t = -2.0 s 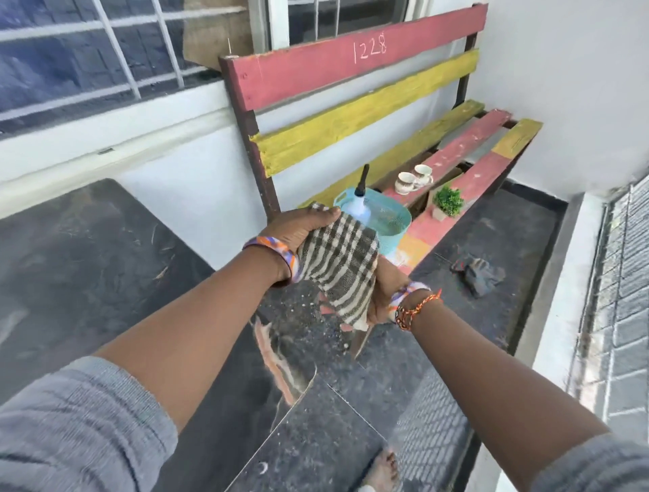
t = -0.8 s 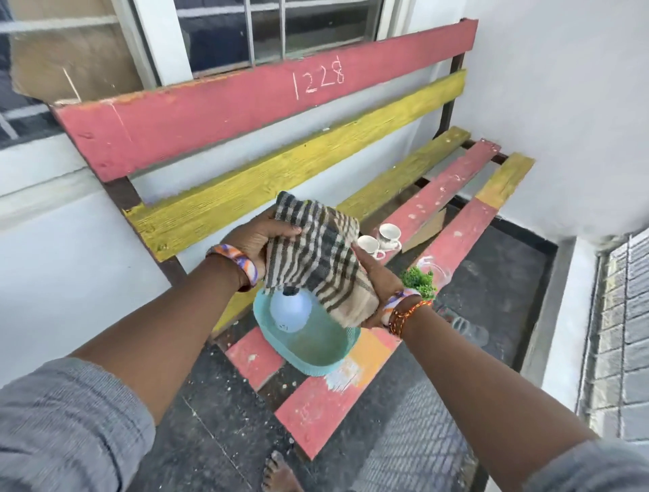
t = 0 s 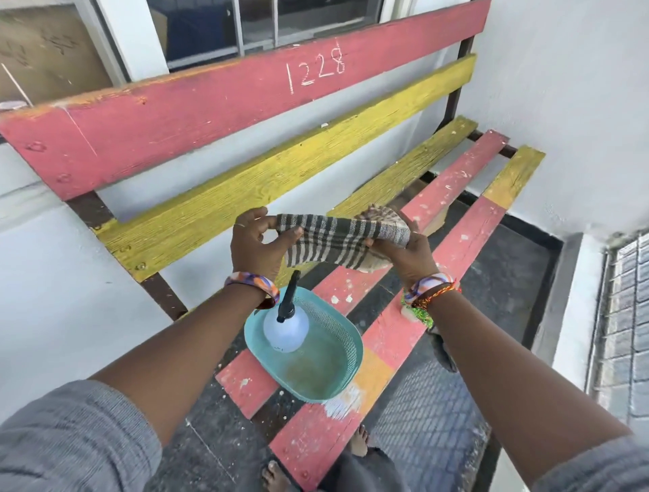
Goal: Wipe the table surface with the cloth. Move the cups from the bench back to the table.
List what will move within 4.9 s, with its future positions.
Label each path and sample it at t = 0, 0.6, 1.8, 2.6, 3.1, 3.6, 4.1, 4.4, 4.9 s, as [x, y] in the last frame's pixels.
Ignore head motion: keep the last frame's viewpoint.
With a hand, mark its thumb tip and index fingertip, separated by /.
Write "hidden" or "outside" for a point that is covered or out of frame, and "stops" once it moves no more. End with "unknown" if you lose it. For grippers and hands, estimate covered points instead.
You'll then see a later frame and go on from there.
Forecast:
checkered cloth: [343, 239] [331, 341] [311, 357] [319, 357] [319, 357] [319, 357] [319, 357] [319, 357] hidden
white ceramic cup: [368, 257] [368, 257] [368, 257] [368, 257] [370, 256] [374, 241] [131, 388] outside hidden
white ceramic cup: [392, 243] [392, 243] [392, 243] [392, 243] [383, 244] [390, 233] [240, 290] outside outside
left hand: [298, 227]/[289, 224] [308, 337]/[289, 324] [314, 380]/[305, 389] [374, 262]/[359, 250] [388, 258]/[368, 250] [387, 247]/[370, 230] [177, 423]/[115, 345] outside unknown
right hand: [368, 243]/[380, 221] [348, 329]/[347, 309] [326, 362]/[328, 364] [392, 254]/[385, 233] [389, 250]/[377, 232] [392, 242]/[390, 220] [222, 313]/[223, 242] outside outside

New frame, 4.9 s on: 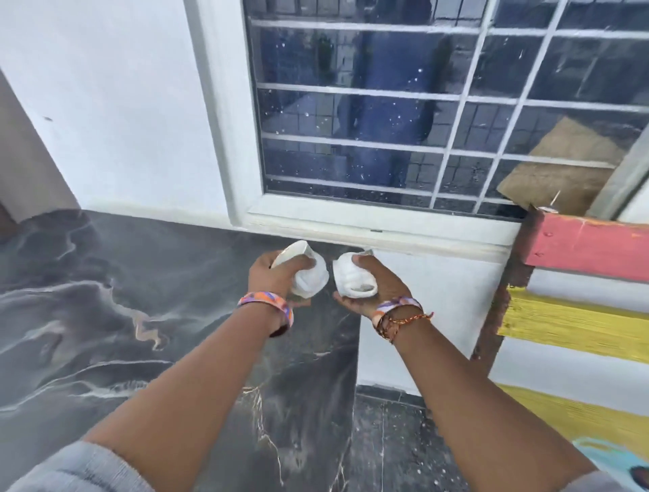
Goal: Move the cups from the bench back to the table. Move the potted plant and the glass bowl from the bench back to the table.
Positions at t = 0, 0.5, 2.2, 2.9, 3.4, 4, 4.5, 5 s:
white ceramic cup: [302, 269] [213, 264] [32, 221] [56, 210] [57, 209] [35, 207] [35, 207] hidden
white ceramic cup: [354, 275] [264, 281] hidden hidden hidden [76, 209] [76, 209] hidden
left hand: [314, 262]/[304, 256] [216, 246]/[216, 252] [41, 221]/[33, 209] [65, 211]/[59, 199] [66, 209]/[59, 198] [55, 216]/[63, 212] [92, 253]/[109, 249] [220, 480]/[249, 472]
right hand: [349, 261]/[349, 262] [280, 253]/[268, 268] unknown

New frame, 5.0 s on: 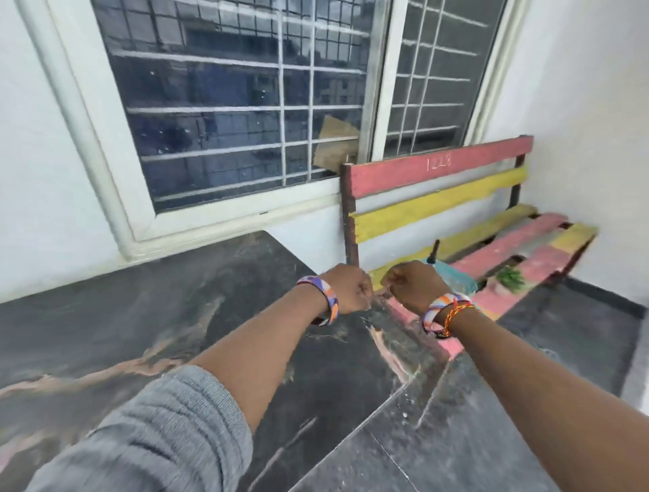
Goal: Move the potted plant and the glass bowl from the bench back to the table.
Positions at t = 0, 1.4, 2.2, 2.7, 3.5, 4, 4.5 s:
small green potted plant: [507, 280] [507, 280] [507, 280] [514, 282] [515, 233] [463, 222] [360, 273]
clear glass bowl: hidden hidden [531, 271] [525, 284] [531, 261] [476, 241] [385, 279]
left hand: [365, 299]/[368, 296] [539, 240]/[537, 242] [519, 290]/[487, 274] [517, 289]/[503, 288] [523, 244]/[511, 240] [476, 235]/[456, 232] [379, 292]/[351, 287]
right hand: [385, 281]/[385, 294] [560, 243]/[549, 246] [545, 286]/[547, 284] [533, 297]/[533, 297] [538, 263]/[537, 265] [488, 237]/[482, 239] [401, 273]/[393, 279]

